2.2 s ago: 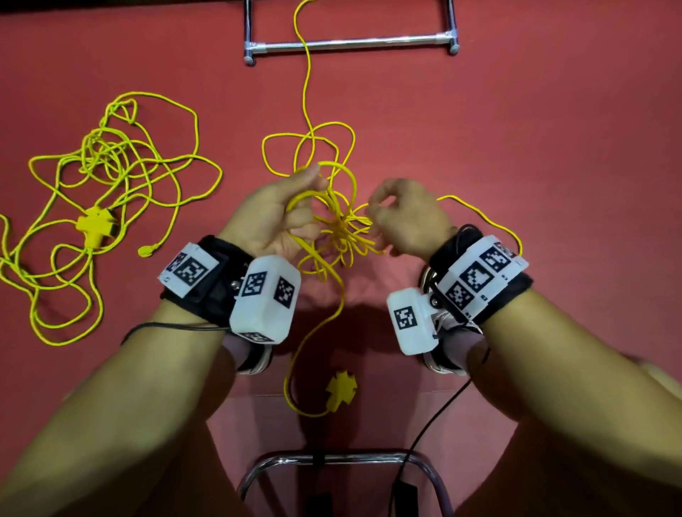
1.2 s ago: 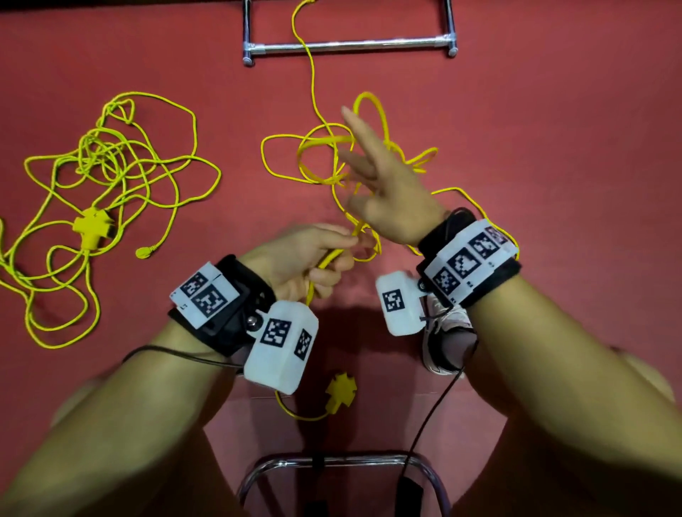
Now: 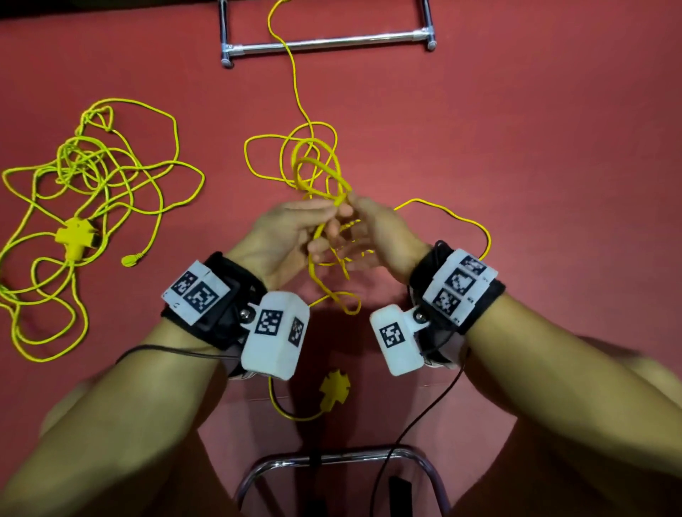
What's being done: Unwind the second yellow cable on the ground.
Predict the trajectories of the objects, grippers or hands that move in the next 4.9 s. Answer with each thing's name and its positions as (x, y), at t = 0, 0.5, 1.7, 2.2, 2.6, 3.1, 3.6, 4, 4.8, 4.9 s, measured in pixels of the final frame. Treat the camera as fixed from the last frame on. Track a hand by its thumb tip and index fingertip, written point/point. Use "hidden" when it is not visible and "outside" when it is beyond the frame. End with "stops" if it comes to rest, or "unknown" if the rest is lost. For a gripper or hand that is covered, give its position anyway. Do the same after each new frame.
yellow extension cable: (330, 208) (352, 202) (330, 214) (345, 219) (336, 223) (344, 214) (344, 219) (337, 217) (365, 204) (353, 197)
left hand: (332, 210)/(348, 213) (356, 205)/(356, 221) (324, 194)/(336, 191) (316, 175)/(307, 197) (359, 201)/(355, 192) (335, 229)/(332, 229) (336, 195)/(343, 202) (280, 189)/(281, 201) (361, 235)/(361, 252) (340, 210)/(345, 221)
right hand: (339, 197)/(336, 228) (350, 137)/(348, 112) (336, 228)/(333, 243) (366, 196)/(365, 191) (358, 228)/(327, 205) (391, 158)/(384, 127) (335, 213)/(346, 207) (386, 219)/(385, 212) (361, 197)/(360, 189) (363, 192)/(354, 185)

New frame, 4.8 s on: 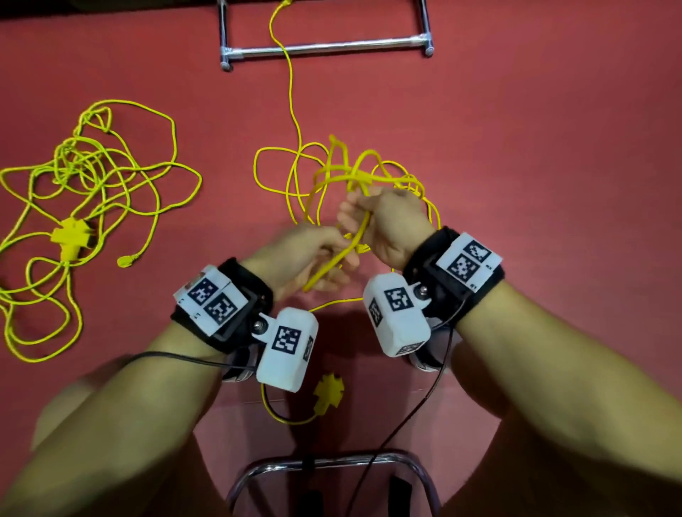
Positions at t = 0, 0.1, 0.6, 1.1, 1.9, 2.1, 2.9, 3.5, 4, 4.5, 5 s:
yellow extension cable: (357, 208) (345, 202) (327, 213) (327, 214) (322, 222) (325, 224) (344, 220) (356, 238) (313, 234) (326, 235) (321, 246)
left hand: (353, 239)/(352, 256) (332, 213)/(337, 225) (289, 178)/(304, 198) (279, 189)/(287, 204) (339, 206)/(353, 214) (327, 190)/(353, 203) (310, 217)/(351, 209) (374, 256)/(383, 276) (315, 203)/(332, 210) (326, 200)/(321, 193) (317, 186)/(324, 188)
right hand: (354, 201)/(353, 193) (356, 196)/(346, 189) (348, 188)/(346, 208) (394, 148)/(386, 159) (345, 170)/(319, 199) (351, 167)/(332, 185) (326, 215)/(312, 176) (352, 194)/(338, 199) (303, 263)/(297, 263) (329, 248)/(345, 264) (358, 188)/(343, 201)

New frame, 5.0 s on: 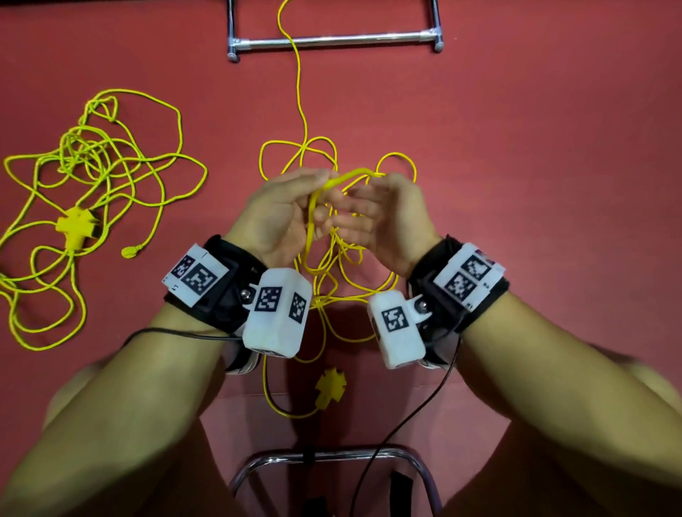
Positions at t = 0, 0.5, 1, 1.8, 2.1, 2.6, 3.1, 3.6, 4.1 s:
yellow extension cable: (330, 240) (336, 237) (322, 231) (321, 245) (332, 240) (349, 235) (319, 246) (371, 252) (318, 262)
left hand: (328, 179)/(336, 181) (309, 164)/(337, 211) (333, 197)/(353, 214) (296, 171)/(316, 183) (327, 190)/(346, 195) (321, 176)/(342, 209) (325, 186)/(333, 183) (368, 243)/(387, 258) (304, 185)/(323, 198)
right hand: (369, 182)/(354, 194) (312, 212)/(304, 226) (355, 192)/(342, 218) (299, 265)/(311, 278) (344, 213)/(339, 225) (350, 181)/(346, 188) (320, 274)/(323, 288) (359, 185)/(354, 186) (327, 276)/(318, 268)

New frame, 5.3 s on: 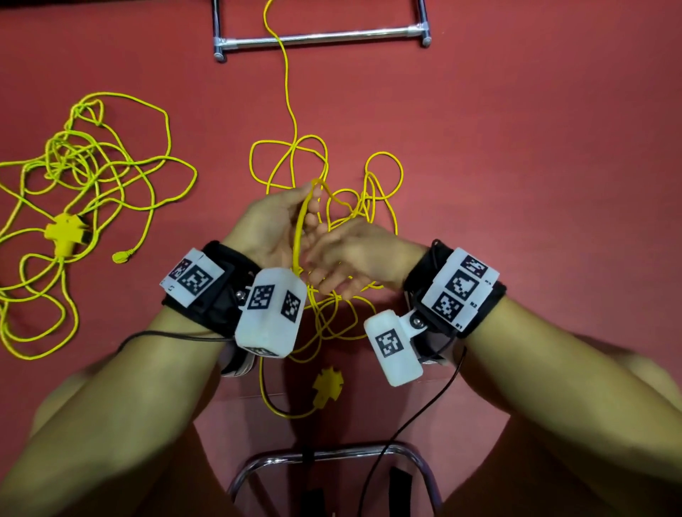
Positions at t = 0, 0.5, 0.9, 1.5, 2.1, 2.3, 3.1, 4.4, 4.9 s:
yellow extension cable: (302, 245) (339, 242) (319, 261) (363, 251) (321, 249) (329, 247) (321, 250) (354, 254) (309, 268)
left hand: (312, 185)/(325, 194) (337, 208)/(355, 237) (301, 185)/(318, 195) (352, 222)/(361, 247) (307, 195)/(315, 190) (346, 222)/(359, 216) (312, 177)/(328, 190) (353, 234)/(369, 247) (287, 174)/(306, 188)
right hand: (316, 259)/(310, 266) (352, 189)/(347, 192) (317, 248)/(317, 256) (353, 197)/(344, 184) (335, 207)/(329, 222) (330, 180)/(330, 219) (370, 147)/(344, 192) (348, 177)/(340, 181) (316, 286)/(303, 286)

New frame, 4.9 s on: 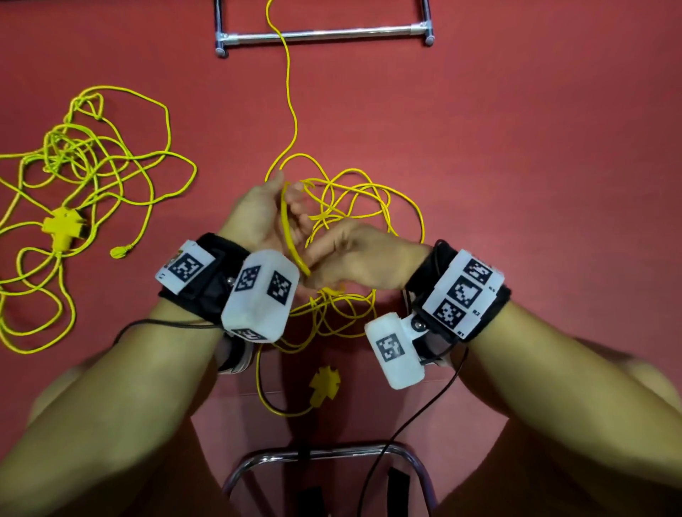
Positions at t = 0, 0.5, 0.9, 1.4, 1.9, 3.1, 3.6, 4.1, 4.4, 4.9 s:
yellow extension cable: (307, 267) (354, 252) (335, 258) (333, 251) (344, 253) (331, 270) (344, 254) (331, 270) (334, 256) (342, 255)
left hand: (286, 171)/(305, 186) (355, 237)/(364, 254) (288, 168)/(315, 198) (338, 212)/(350, 210) (303, 194)/(317, 207) (276, 185)/(297, 195) (339, 233)/(357, 236) (292, 186)/(310, 217) (313, 192)/(318, 181) (302, 176)/(329, 213)
right hand: (314, 284)/(300, 284) (343, 185)/(333, 193) (305, 231)/(305, 245) (349, 179)/(340, 204) (324, 219)/(310, 216) (313, 265)/(295, 250) (349, 184)/(343, 196) (319, 263)/(305, 258) (344, 200)/(354, 226) (334, 191)/(321, 198)

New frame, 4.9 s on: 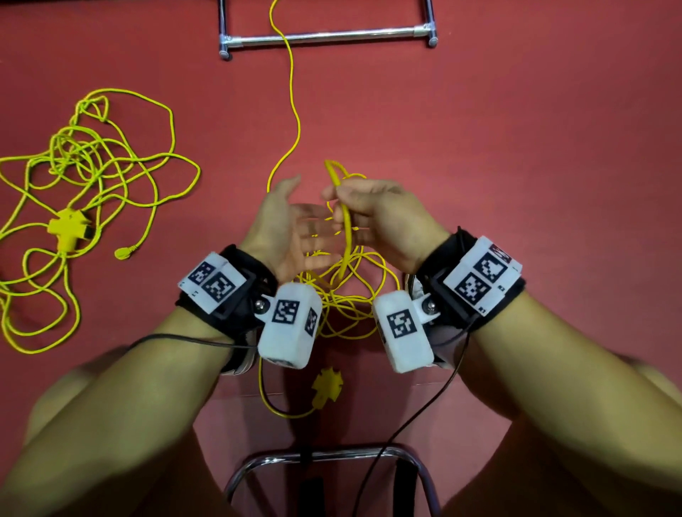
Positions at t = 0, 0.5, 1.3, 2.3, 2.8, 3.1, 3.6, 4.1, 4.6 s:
yellow extension cable: (345, 258) (331, 267) (340, 261) (329, 263) (333, 251) (334, 256) (343, 267) (333, 262) (348, 247)
left hand: (305, 179)/(332, 216) (331, 198)/(343, 196) (305, 188)/(320, 203) (298, 182)/(313, 187) (288, 184)/(297, 175) (241, 177)/(247, 170) (307, 186)/(338, 215) (331, 197)/(344, 175) (329, 206)/(347, 221)
right hand: (337, 194)/(324, 200) (358, 178)/(349, 215) (308, 230)/(316, 230) (322, 262)/(318, 267) (378, 156)/(363, 181) (433, 131)/(404, 151) (320, 194)/(308, 212) (321, 222)/(325, 209) (404, 137)/(388, 184)

